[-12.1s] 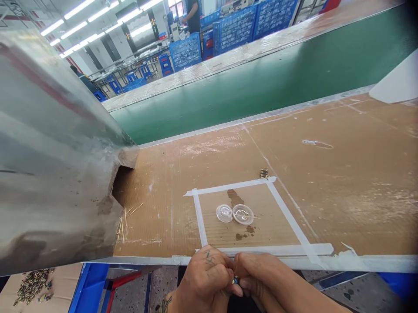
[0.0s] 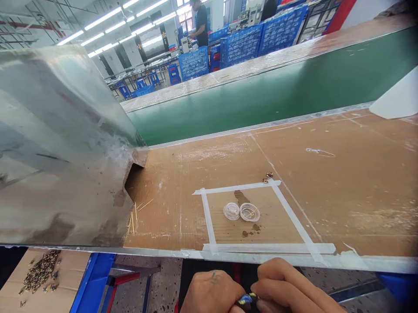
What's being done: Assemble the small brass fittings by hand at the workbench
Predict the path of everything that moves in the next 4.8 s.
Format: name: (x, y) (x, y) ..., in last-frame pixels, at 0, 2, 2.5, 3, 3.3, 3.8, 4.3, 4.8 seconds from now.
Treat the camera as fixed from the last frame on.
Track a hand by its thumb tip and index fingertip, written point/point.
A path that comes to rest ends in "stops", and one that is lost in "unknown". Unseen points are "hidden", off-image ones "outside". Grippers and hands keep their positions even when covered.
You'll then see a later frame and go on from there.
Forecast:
small blue and yellow tool: hidden (246, 305) (246, 310) (238, 283) (235, 269) (235, 263) (235, 268) (237, 266)
small brass fitting: hidden hidden hidden (242, 280) (238, 267) (238, 260) stops

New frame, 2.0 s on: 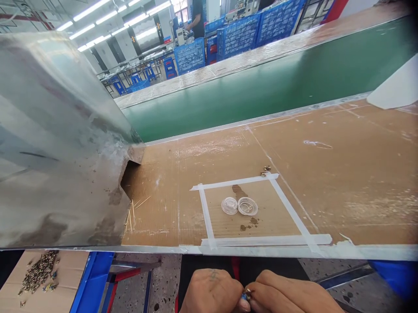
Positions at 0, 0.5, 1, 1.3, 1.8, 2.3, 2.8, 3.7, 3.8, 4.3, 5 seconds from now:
small blue and yellow tool: (244, 297) (245, 303) (236, 276) (234, 262) stops
small brass fitting: hidden hidden (240, 273) (236, 260) (236, 253) (236, 258) stops
left hand: (244, 303)/outside (236, 296)/outside (229, 275)/(228, 296) (227, 263)/(231, 283) (229, 258)/(230, 281) (230, 260)/(232, 283) (230, 259)/(227, 279) (232, 260)/(230, 282) stops

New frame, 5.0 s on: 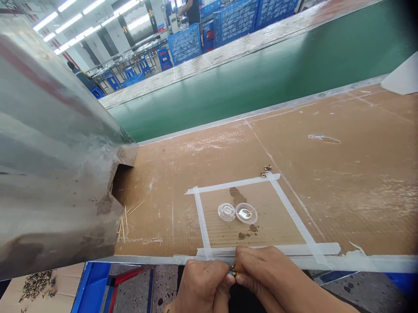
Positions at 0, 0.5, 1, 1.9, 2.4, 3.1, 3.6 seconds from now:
right hand: (241, 269)/(247, 291) (244, 270)/(248, 294) (242, 272)/(246, 295) (240, 270)/(245, 291) (239, 268)/(242, 289) (232, 265)/(233, 283) (236, 265)/(236, 280)

